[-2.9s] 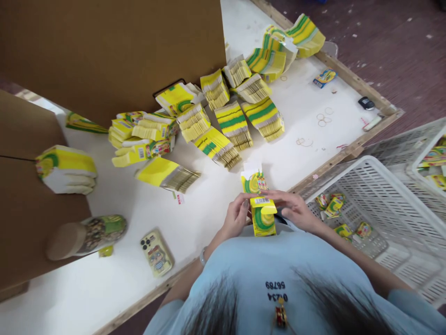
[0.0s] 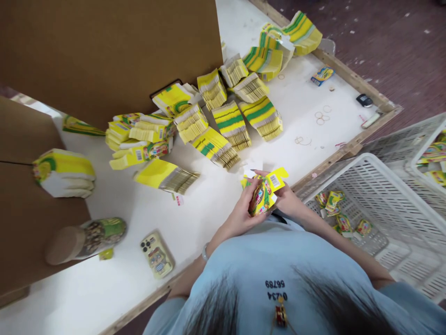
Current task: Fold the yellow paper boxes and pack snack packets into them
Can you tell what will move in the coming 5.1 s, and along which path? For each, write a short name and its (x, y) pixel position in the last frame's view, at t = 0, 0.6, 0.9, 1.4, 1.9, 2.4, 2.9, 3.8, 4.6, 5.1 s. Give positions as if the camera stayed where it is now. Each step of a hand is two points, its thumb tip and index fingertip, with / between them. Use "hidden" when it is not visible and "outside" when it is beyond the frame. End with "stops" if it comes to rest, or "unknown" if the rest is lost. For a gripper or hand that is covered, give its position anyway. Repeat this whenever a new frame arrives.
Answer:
yellow and green paper box: (263, 195) (259, 204) (260, 211) (261, 217) (263, 214) (265, 213) hidden hidden hidden hidden
yellow and green paper box: hidden hidden hidden (253, 181) (253, 181) (253, 181) (254, 189) (261, 196) (262, 215) (261, 215)
left hand: (268, 215)/(261, 179) (254, 200)/(246, 180) (255, 207)/(252, 192) (251, 202)/(254, 185) (260, 202)/(260, 191) (256, 202)/(261, 191) (253, 196)/(243, 205) (257, 197)/(261, 187) (249, 204)/(254, 185) (252, 201)/(257, 188)
right hand: (257, 196)/(249, 173) (265, 191)/(273, 177) (265, 196)/(261, 193) (268, 220)/(260, 202) (264, 214)/(257, 195) (268, 212)/(259, 196) (330, 183)/(334, 176) (267, 183)/(268, 172) (264, 215)/(259, 201) (268, 212)/(259, 198)

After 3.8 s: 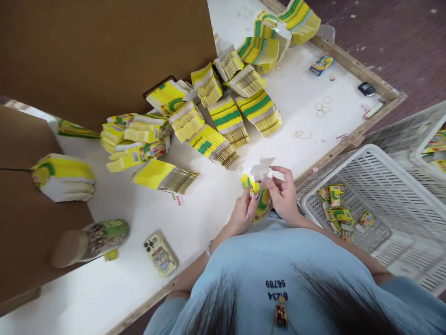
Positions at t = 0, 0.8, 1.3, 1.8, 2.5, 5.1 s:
yellow and green paper box: (260, 194) (261, 213) (261, 212) (341, 208) hidden hidden
yellow and green paper box: hidden (254, 179) (254, 179) (254, 186) (260, 189) (343, 190)
left hand: (257, 195)/(260, 184) (248, 202)/(253, 182) (251, 199)/(256, 186) (254, 191)/(244, 193) (264, 206)/(266, 196) (255, 189)/(245, 199)
right hand: (266, 180)/(267, 168) (264, 213)/(259, 199) (267, 209)/(258, 196) (330, 184)/(330, 181) (262, 185)/(260, 175) (337, 169)/(338, 165)

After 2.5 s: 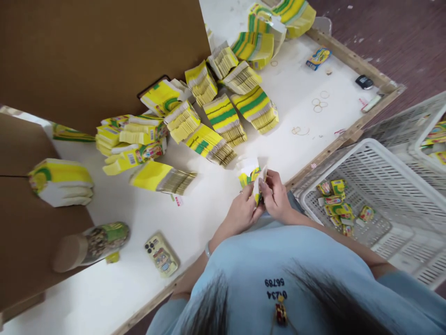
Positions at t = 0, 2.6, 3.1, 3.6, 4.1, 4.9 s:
yellow and green paper box: (259, 188) (342, 186) hidden hidden hidden hidden
yellow and green paper box: hidden (252, 184) (259, 184) (257, 195) (261, 186) (261, 195)
left hand: (263, 205)/(265, 194) (254, 187)/(244, 198) (260, 198)/(257, 195) (246, 190)/(249, 181) (258, 201)/(261, 178) (259, 192)/(264, 185)
right hand: (260, 184)/(258, 174) (335, 165)/(337, 161) (261, 175)/(254, 168) (263, 180)/(264, 169) (265, 181)/(260, 174) (262, 182)/(261, 182)

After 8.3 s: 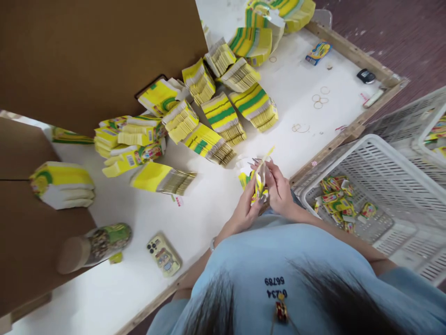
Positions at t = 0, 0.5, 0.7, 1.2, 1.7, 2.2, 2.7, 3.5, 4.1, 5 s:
yellow and green paper box: (260, 181) (260, 190) (261, 200) (257, 213) (257, 209) (295, 190) hidden hidden hidden hidden
yellow and green paper box: hidden hidden hidden (251, 177) (251, 177) (252, 183) (257, 183) (258, 191) (263, 210) (264, 208)
left hand: (263, 199)/(261, 173) (252, 192)/(253, 178) (254, 200)/(246, 177) (244, 200)/(245, 178) (247, 197)/(250, 184) (254, 182)/(240, 179) (255, 193)/(249, 203) (252, 191)/(254, 178) (248, 196)/(244, 176) (255, 196)/(258, 183)
right hand: (266, 173)/(256, 166) (264, 177)/(267, 170) (266, 187)/(266, 183) (264, 208)/(257, 196) (259, 207)/(250, 190) (302, 181)/(295, 174) (262, 177)/(262, 164) (261, 179)/(262, 170) (264, 201)/(260, 187) (264, 209)/(257, 190)

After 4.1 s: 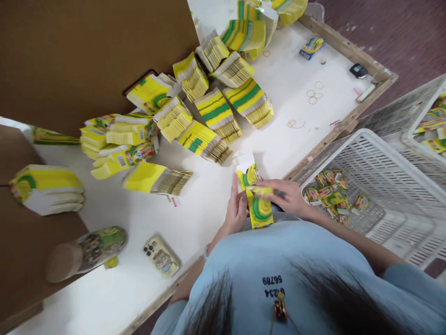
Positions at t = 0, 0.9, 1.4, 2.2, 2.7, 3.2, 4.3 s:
yellow and green paper box: (261, 207) (262, 205) (284, 197) hidden hidden hidden hidden
yellow and green paper box: (248, 175) (248, 175) (251, 181) (259, 180) (253, 184) (259, 203) (264, 206)
left hand: (245, 194)/(240, 174) (252, 193)/(255, 181) (246, 181)/(241, 175) (259, 200)/(250, 174) (252, 193)/(252, 175) (252, 204)/(249, 182) unknown
right hand: (261, 198)/(257, 185) (262, 206)/(254, 188) (289, 184)/(279, 181) (264, 181)/(251, 170) (262, 173)/(254, 170) (264, 193)/(261, 189) (273, 188)/(263, 185)

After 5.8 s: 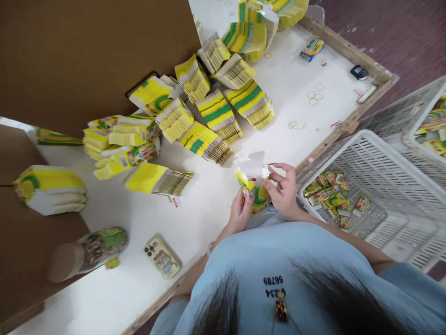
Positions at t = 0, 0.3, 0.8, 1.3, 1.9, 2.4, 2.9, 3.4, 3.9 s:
yellow and green paper box: (256, 192) (257, 202) (257, 210) (259, 206) (258, 210) hidden hidden hidden hidden
yellow and green paper box: hidden hidden (250, 175) (250, 175) (250, 175) (252, 183) (259, 183) (255, 191) (258, 207)
left hand: (251, 195)/(251, 178) (251, 202)/(245, 183) (244, 197)/(252, 184) (250, 196)/(252, 183) (246, 198)/(251, 184) (252, 187)/(243, 198) (260, 203)/(256, 182) (252, 195)/(254, 181) (250, 201)/(248, 187)
right hand: (263, 180)/(267, 170) (264, 190)/(259, 188) (260, 210)/(252, 197) (261, 206)/(252, 190) (262, 201)/(249, 196) (302, 169)/(303, 161) (266, 178)/(251, 168) (262, 179)/(249, 176) (261, 192)/(258, 188)

